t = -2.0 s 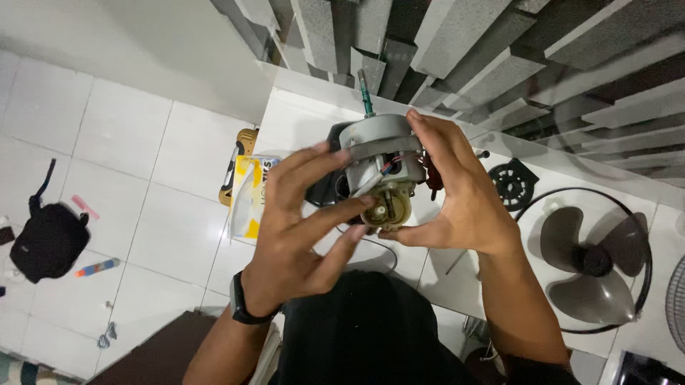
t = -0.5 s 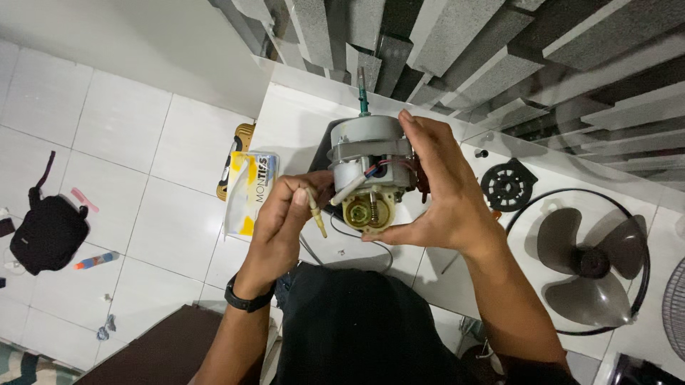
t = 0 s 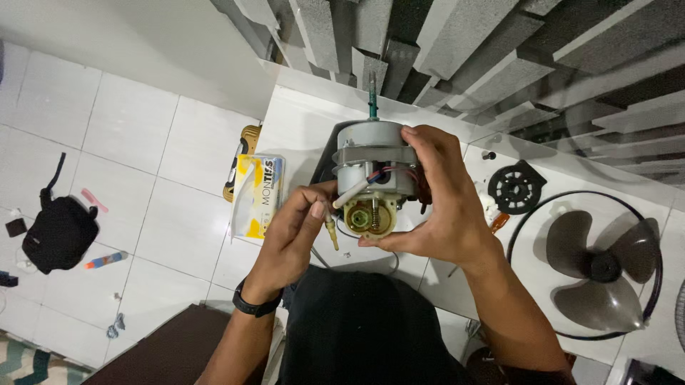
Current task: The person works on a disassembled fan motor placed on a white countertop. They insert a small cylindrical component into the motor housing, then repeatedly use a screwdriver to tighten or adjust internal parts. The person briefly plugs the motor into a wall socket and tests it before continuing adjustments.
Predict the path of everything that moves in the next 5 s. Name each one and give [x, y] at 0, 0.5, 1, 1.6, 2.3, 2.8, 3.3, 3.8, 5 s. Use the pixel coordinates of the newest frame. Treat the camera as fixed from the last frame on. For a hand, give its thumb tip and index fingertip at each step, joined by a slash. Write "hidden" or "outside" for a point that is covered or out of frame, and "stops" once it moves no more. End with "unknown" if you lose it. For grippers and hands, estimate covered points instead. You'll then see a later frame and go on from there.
small cream plastic gear shaft: [331, 227] [314, 235] [317, 243] [322, 239] [313, 250] [304, 260] [302, 263] [317, 245] [343, 285]
left hand: [322, 207]/[330, 210] [297, 217]/[310, 219] [297, 220]/[314, 224] [304, 223]/[320, 222] [298, 236]/[313, 233] [290, 243]/[305, 241] [290, 247]/[301, 245] [305, 238]/[310, 226] [340, 290]/[336, 280]
right hand: [365, 248]/[404, 130] [377, 270]/[418, 125] [404, 231]/[403, 220] [358, 247]/[359, 230] [344, 232]/[349, 218] [349, 232]/[359, 215] [362, 237]/[368, 228] [331, 280]/[332, 268] [353, 291]/[360, 280]

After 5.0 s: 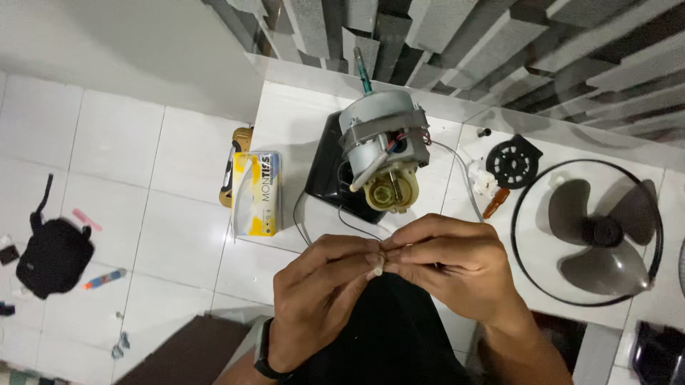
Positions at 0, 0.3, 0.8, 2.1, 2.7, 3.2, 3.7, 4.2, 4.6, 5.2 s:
small cream plastic gear shaft: [379, 264] [395, 262] [409, 273] [424, 148] [436, 145] [465, 152] [511, 160] [506, 157] [499, 171] [497, 180]
left hand: [375, 270]/[374, 258] [389, 268]/[388, 259] [407, 277]/[403, 267] [413, 165]/[417, 141] [420, 155]/[429, 132] [453, 160]/[462, 143] [508, 163]/[523, 149] [497, 157]/[508, 137] [496, 170]/[500, 149] [485, 186]/[496, 164]
right hand: [388, 272]/[395, 258] [400, 273]/[402, 255] [413, 284]/[419, 268] [427, 173]/[444, 152] [434, 167]/[443, 143] [463, 165]/[472, 148] [501, 177]/[513, 160] [494, 183]/[509, 162] [490, 197]/[502, 174] [492, 206]/[502, 184]

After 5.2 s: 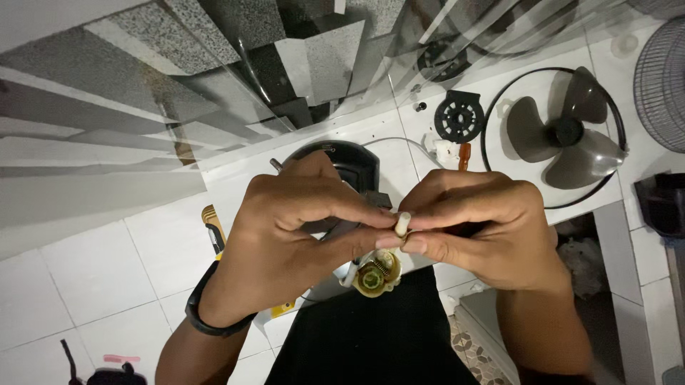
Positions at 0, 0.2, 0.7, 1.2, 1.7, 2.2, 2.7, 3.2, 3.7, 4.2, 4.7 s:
small cream plastic gear shaft: [400, 228] [396, 234] [366, 249] [357, 266] [359, 281] [351, 282] [345, 271] [332, 254] [329, 246] stops
left hand: [389, 245]/[387, 224] [384, 251]/[382, 231] [355, 265]/[359, 232] [341, 281]/[352, 262] [355, 307]/[358, 281] [341, 301]/[342, 282] [339, 283]/[330, 289] [331, 268]/[323, 269] [329, 257]/[323, 256] [331, 253]/[323, 248] [334, 257]/[324, 245]
right hand: [413, 246]/[410, 225] [410, 253]/[409, 227] [379, 266]/[378, 229] [359, 275]/[366, 256] [364, 286]/[366, 264] [359, 284]/[362, 270] [356, 267]/[357, 255] [344, 253]/[348, 237] [346, 239]/[357, 232] [342, 243]/[355, 229] [344, 245]/[360, 232]

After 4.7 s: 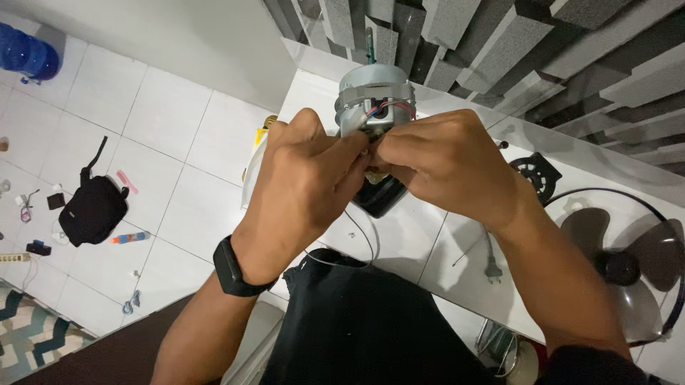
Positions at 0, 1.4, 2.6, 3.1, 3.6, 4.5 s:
small cream plastic gear shaft: [367, 153] [355, 164] [361, 163] hidden hidden hidden
left hand: [364, 165]/[365, 145] [347, 169]/[344, 166] [358, 190]/[356, 159] [362, 191]/[355, 175] stops
right hand: [376, 169]/[398, 162] [395, 165]/[395, 155] [384, 189]/[393, 157] [364, 178]/[373, 167] [367, 169]/[380, 159] [369, 174]/[380, 163]

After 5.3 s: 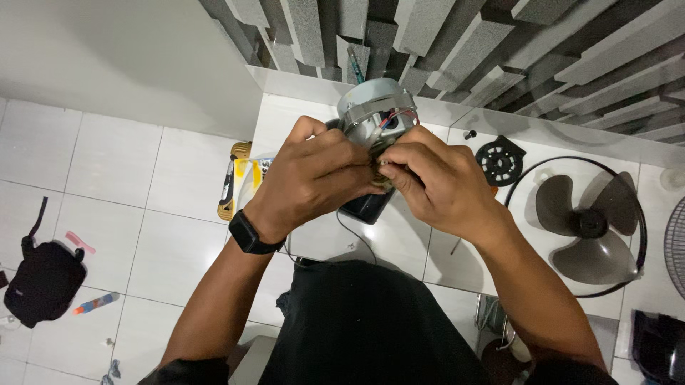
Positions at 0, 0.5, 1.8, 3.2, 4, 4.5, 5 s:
left hand: [378, 195]/[374, 180] [380, 193]/[370, 182] [383, 182]/[367, 173] [367, 180]/[334, 117] [370, 178]/[334, 116] [361, 196]/[319, 124] [343, 213]/[324, 209]
right hand: [379, 172]/[388, 160] [381, 170]/[384, 164] [388, 161]/[384, 158] [383, 196]/[412, 76] [378, 198]/[416, 78] [427, 179]/[452, 105] [417, 202]/[414, 158]

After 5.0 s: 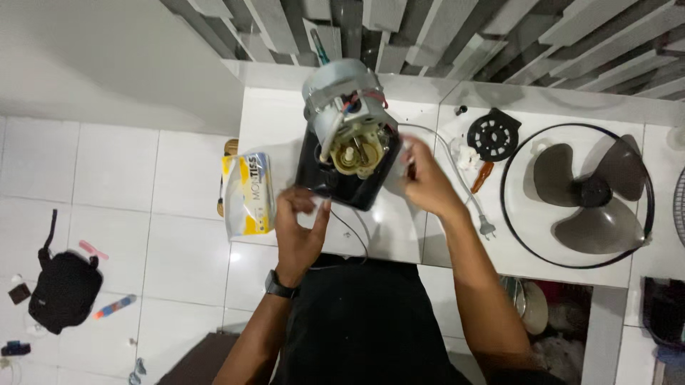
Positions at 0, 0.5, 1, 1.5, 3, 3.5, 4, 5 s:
fan motor on black stand: [346, 110] [346, 110] [346, 110] [346, 110] [315, 83] [307, 83] [306, 80] [275, 54]
gray power plug with cord: [486, 227] [486, 227] [488, 216] [566, 156] outside hidden hidden hidden
left hand: [329, 203]/[309, 199] [334, 225]/[321, 221] [367, 211]/[356, 206] [370, 187]/[357, 186] [331, 136]/[310, 121] [329, 133]/[309, 119] [316, 156]/[277, 116] [322, 106]/[295, 64]
right hand: [406, 185]/[401, 141] [402, 195]/[400, 179] [483, 224]/[487, 213] [534, 163]/[542, 154] outside outside outside outside

